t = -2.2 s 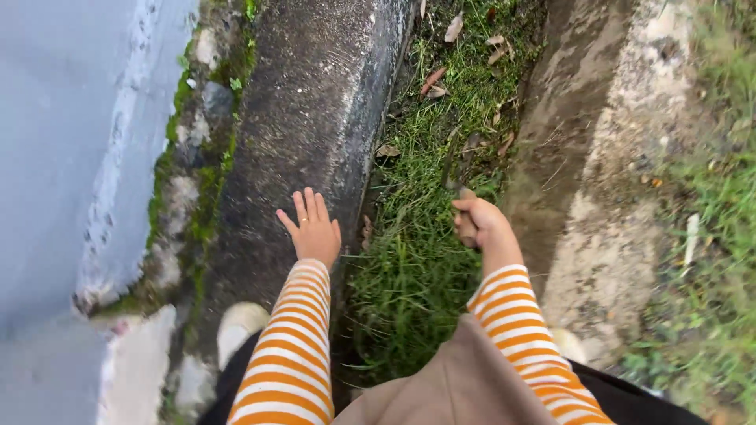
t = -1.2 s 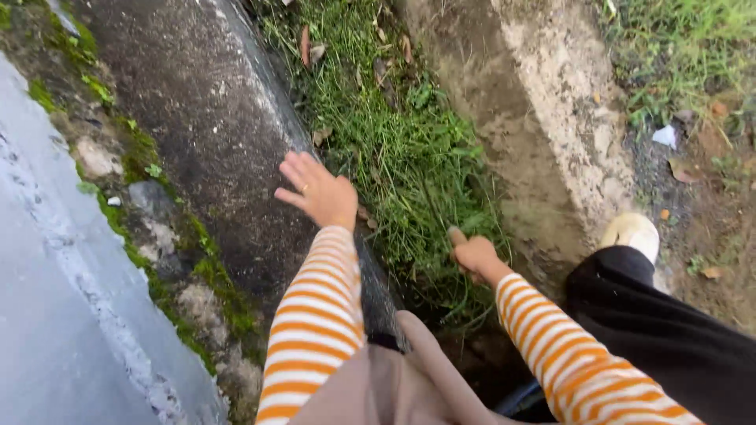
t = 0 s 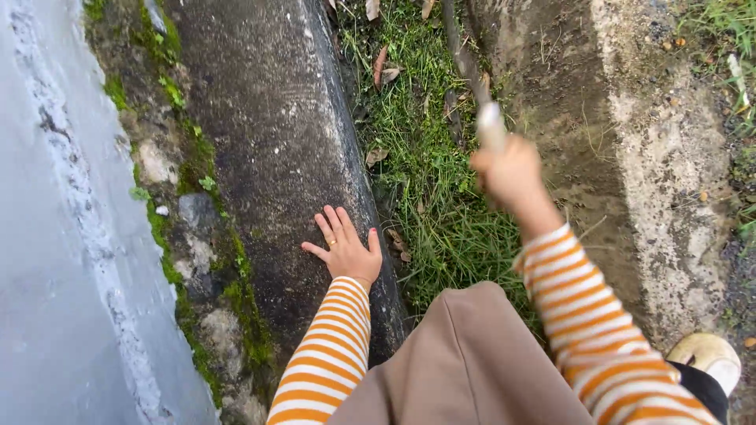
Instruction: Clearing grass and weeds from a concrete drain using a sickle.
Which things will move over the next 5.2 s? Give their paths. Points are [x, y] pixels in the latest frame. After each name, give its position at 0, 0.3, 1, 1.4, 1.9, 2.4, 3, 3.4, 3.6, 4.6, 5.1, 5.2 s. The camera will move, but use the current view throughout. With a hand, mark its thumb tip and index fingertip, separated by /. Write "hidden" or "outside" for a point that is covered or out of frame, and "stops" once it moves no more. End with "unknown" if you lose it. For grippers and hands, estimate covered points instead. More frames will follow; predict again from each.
sickle with wooden handle: [477, 85] [483, 77] [505, 29] [442, 236] [453, 244] [470, 266] [479, 235] [527, 150] [537, 151] [504, 199] [481, 250] [483, 239]
left hand: [373, 231]/[338, 207] [371, 229]/[338, 205] [375, 228]/[341, 205] [374, 225]/[341, 202] [369, 225]/[335, 203] [370, 216]/[334, 193] [437, 222]/[406, 201] [474, 193]/[443, 193] [501, 182]/[469, 185] [389, 278]/[360, 274] [388, 264]/[351, 250] [389, 262]/[353, 249]
right hand: [477, 157]/[482, 166] [453, 134]/[458, 113] [476, 86]/[482, 73] [450, 268]/[455, 281] [456, 280]/[461, 294] [465, 312]/[469, 315] [493, 281]/[498, 294] [542, 197]/[546, 200] [558, 177]/[562, 181] [509, 216]/[514, 255] [483, 293]/[490, 305] [494, 254]/[495, 276]

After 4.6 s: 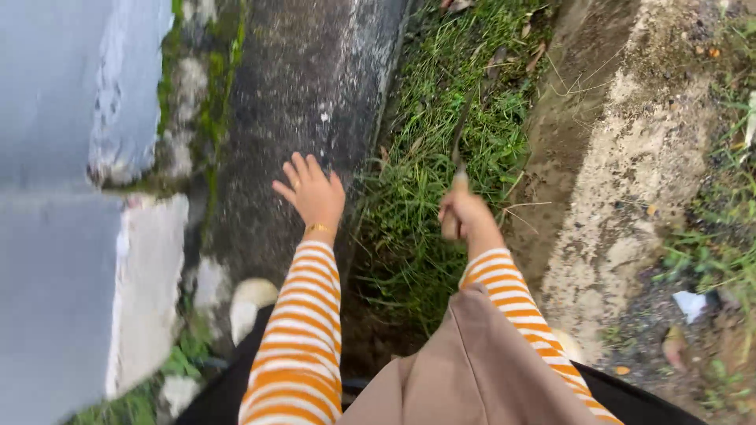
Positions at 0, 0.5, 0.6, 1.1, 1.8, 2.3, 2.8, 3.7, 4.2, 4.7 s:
sickle with wooden handle: [457, 159] [423, 204] [427, 193] [545, 108] [468, 202] [453, 228] [420, 212] [393, 213] [438, 163] [399, 200]
left hand: [331, 176]/[309, 158] [341, 172]/[317, 141] [343, 170]/[318, 140] [342, 169]/[316, 140] [340, 173]/[316, 143] [341, 174]/[319, 142] [337, 182]/[324, 148] [335, 184]/[322, 149] [337, 181]/[325, 147] [338, 183]/[327, 145]
right hand: [453, 177]/[438, 213] [403, 240]/[403, 253] [429, 210]/[419, 228] [489, 149]/[510, 147] [434, 244]/[453, 251] [418, 263]/[427, 264] [423, 238]/[426, 236] [390, 253]/[388, 259] [409, 207]/[416, 199] [409, 237]/[409, 244]

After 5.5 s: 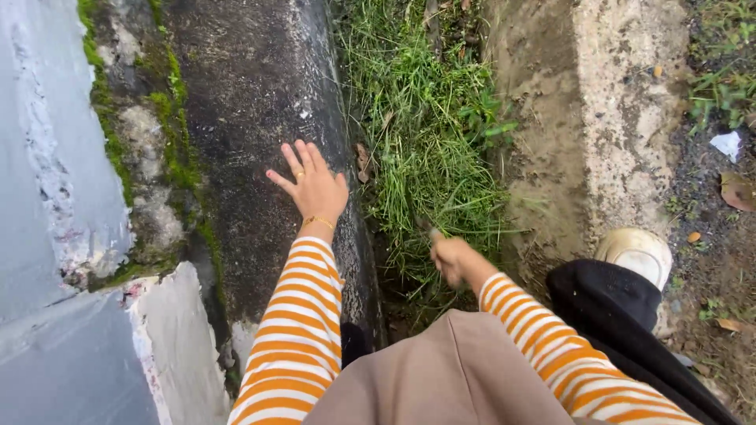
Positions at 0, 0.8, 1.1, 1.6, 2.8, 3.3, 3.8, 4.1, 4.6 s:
sickle with wooden handle: [425, 224] [426, 147] [428, 150] outside [443, 147] outside [405, 179] [400, 142] outside
left hand: [337, 173]/[308, 145] [334, 159]/[299, 138] [331, 157]/[299, 136] [332, 153]/[298, 133] [339, 145]/[304, 125] [336, 146]/[303, 128] [340, 146]/[307, 126] [337, 144]/[303, 126] [340, 151]/[307, 133]
right hand: [437, 232]/[434, 260] [435, 164]/[430, 194] [442, 200]/[445, 205] outside [447, 182]/[456, 184] outside [411, 209]/[420, 214] [417, 178]/[420, 182] outside

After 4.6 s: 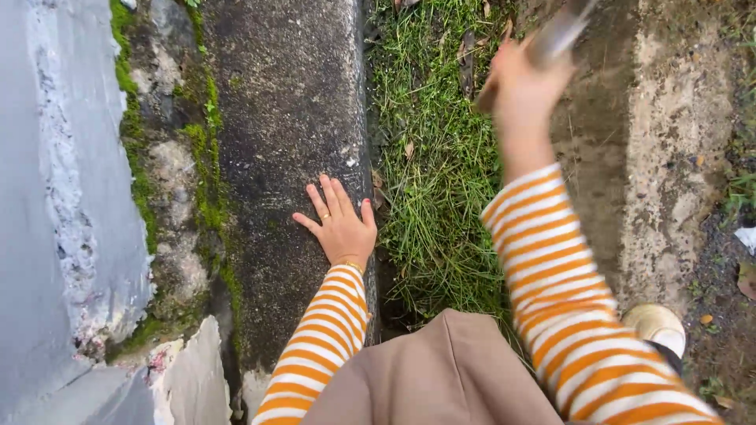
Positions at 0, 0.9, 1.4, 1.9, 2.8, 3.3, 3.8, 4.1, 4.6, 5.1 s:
sickle with wooden handle: [565, 26] [443, 276] [458, 258] [511, 256] [441, 313] [475, 281] [431, 301] [522, 211] [479, 288] [468, 287]
left hand: [366, 202]/[332, 180] [377, 244]/[347, 217] [382, 274]/[356, 245] [362, 265]/[342, 233] [349, 268]/[324, 238] [348, 271]/[330, 238] [350, 276]/[332, 237] stops
right hand: [505, 47]/[521, 47] [445, 321]/[451, 324] [451, 307]/[454, 303] [499, 311]/[509, 304] [444, 356]/[448, 344] [466, 325]/[476, 316] [444, 348]/[449, 335] [502, 279]/[515, 262] [471, 335]/[476, 327] [472, 341]/[477, 331]

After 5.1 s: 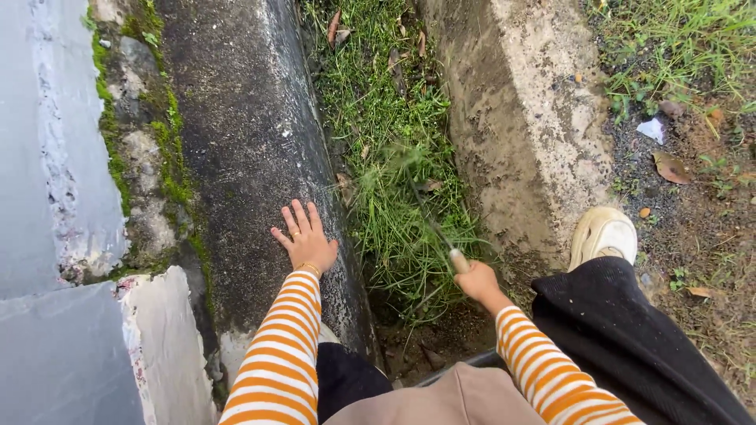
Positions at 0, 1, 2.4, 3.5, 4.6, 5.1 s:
sickle with wooden handle: [442, 236] [429, 238] [449, 146] [436, 194] [399, 236] [406, 43]
right hand: [456, 282]/[461, 275] [430, 277]/[440, 279] [450, 192]/[457, 203] [448, 233]/[450, 237] [409, 274]/[424, 273] [380, 74]/[387, 68]

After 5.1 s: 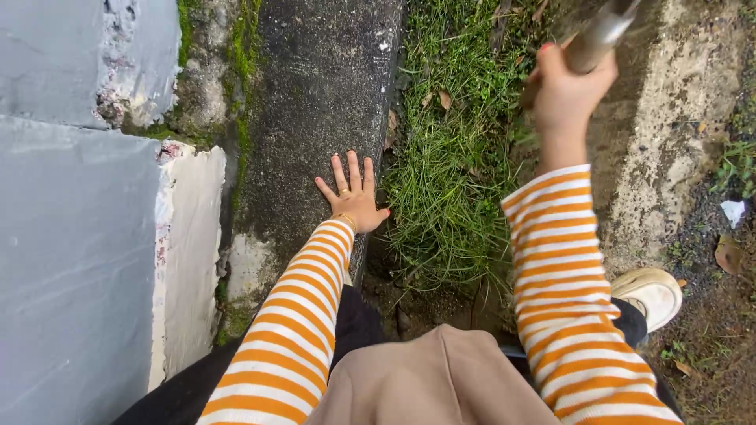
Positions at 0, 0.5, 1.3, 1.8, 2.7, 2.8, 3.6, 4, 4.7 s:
sickle with wooden handle: [608, 26] [444, 226] [551, 124] [476, 188] [457, 222] [461, 212] [489, 170] [460, 216] [464, 223]
left hand: [387, 207]/[364, 160] [385, 205]/[365, 158] [382, 209]/[360, 160] [386, 207]/[366, 159] [390, 208]/[370, 160] [389, 209]/[368, 159] [415, 196]/[419, 162] [450, 236]/[446, 218] [461, 214]/[457, 172]
right hand: [546, 47]/[563, 45] [450, 265]/[456, 264] [499, 160]/[507, 157] [485, 220]/[481, 229] [455, 263]/[461, 265] [454, 250]/[462, 259] [480, 214]/[484, 206] [464, 258]/[471, 262] [455, 234]/[458, 239]

